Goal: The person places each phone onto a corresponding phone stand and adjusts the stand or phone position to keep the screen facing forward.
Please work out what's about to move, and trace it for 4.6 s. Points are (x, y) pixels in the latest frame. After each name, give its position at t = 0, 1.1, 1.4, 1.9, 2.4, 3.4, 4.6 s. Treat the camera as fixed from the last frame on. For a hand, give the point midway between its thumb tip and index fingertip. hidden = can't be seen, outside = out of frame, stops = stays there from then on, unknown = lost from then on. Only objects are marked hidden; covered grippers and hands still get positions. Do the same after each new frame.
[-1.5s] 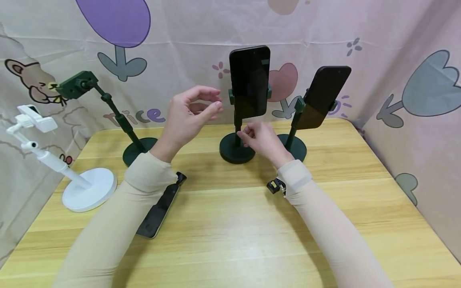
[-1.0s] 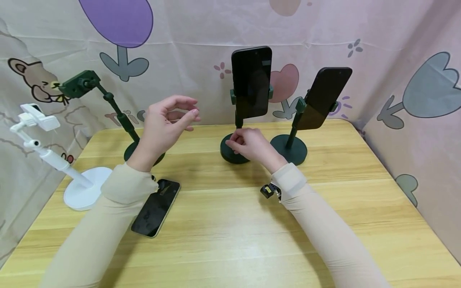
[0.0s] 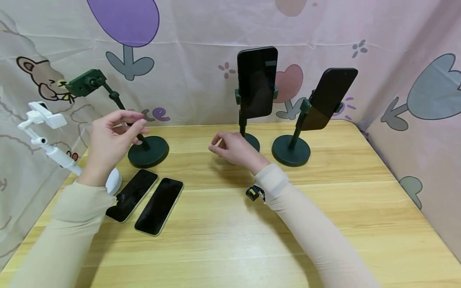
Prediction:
dark green phone stand: (121, 107) (121, 107) (126, 122) (127, 123) (141, 123) (162, 127) (174, 133)
left hand: (136, 119) (116, 114) (116, 109) (124, 114) (138, 115) (159, 118) (170, 124)
right hand: (206, 147) (165, 138) (157, 136) (156, 138) (160, 138) (166, 144) (175, 148)

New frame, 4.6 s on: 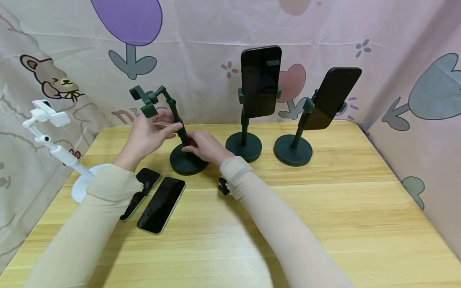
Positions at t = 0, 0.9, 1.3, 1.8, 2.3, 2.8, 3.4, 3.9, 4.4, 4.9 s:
dark green phone stand: (181, 130) (189, 133) (190, 134) (195, 137) (199, 140) stops
left hand: (173, 123) (182, 126) (184, 127) (187, 126) (192, 128) (194, 130) (194, 133) stops
right hand: (177, 147) (184, 149) (185, 151) (189, 152) (192, 155) (194, 157) stops

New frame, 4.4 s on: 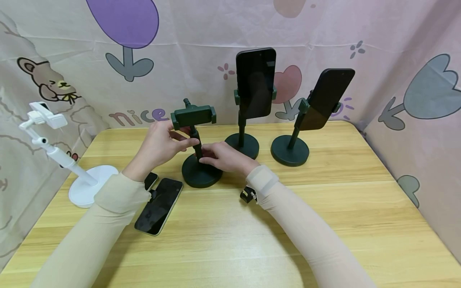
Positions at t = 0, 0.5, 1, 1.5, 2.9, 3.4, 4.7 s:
left hand: (190, 136) (190, 136) (186, 137) (182, 138) (152, 182) (147, 203) (151, 217)
right hand: (192, 158) (193, 158) (193, 159) (193, 159) (185, 175) (179, 178) (169, 188)

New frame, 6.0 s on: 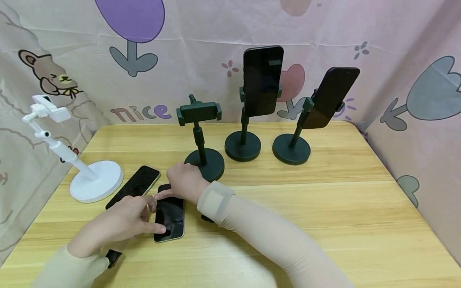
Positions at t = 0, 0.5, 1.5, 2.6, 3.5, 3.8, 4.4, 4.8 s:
phone with light green edges: (170, 214) (178, 215) (189, 215) (187, 194) (189, 178) (191, 175) (197, 165) (201, 160)
left hand: (153, 224) (154, 231) (149, 234) (151, 219) (153, 214) (155, 207) (155, 172) (158, 162)
right hand: (160, 194) (159, 200) (166, 205) (168, 183) (171, 164) (173, 162) (182, 151) (186, 146)

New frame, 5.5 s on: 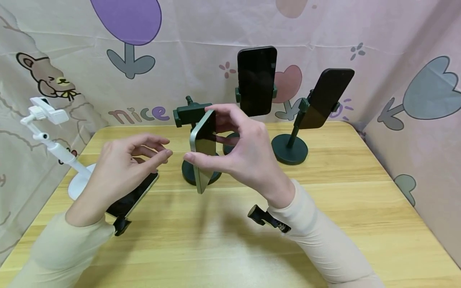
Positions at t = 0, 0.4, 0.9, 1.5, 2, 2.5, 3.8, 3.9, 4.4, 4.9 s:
dark green phone stand: (189, 117) (189, 117) (189, 117) (189, 117) (189, 117) (189, 117) (189, 117) (189, 117) (196, 144) (197, 143)
phone with light green edges: (204, 149) (208, 129) (212, 107) (207, 87) (202, 100) (192, 118) (207, 97) (207, 92) (207, 78) (208, 80)
left hand: (163, 149) (169, 132) (172, 125) (172, 123) (166, 142) (177, 157) unknown
right hand: (192, 135) (197, 115) (203, 88) (200, 67) (194, 82) (183, 104) (197, 91) (196, 84) (195, 64) (197, 67)

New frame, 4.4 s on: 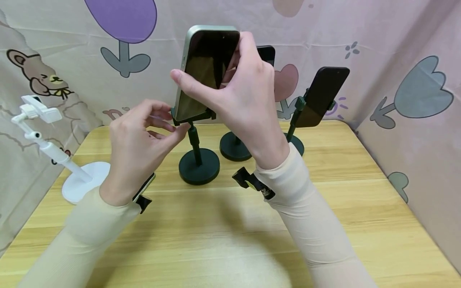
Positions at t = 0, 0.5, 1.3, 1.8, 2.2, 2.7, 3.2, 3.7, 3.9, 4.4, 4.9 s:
phone with light green edges: (205, 74) (207, 76) (206, 76) (205, 76) (200, 77) (197, 80) (196, 83) (194, 92) (195, 93) (194, 97) (196, 103)
right hand: (194, 59) (195, 62) (193, 62) (195, 61) (190, 62) (187, 63) (187, 66) (185, 80) (186, 84) (186, 88) (187, 92)

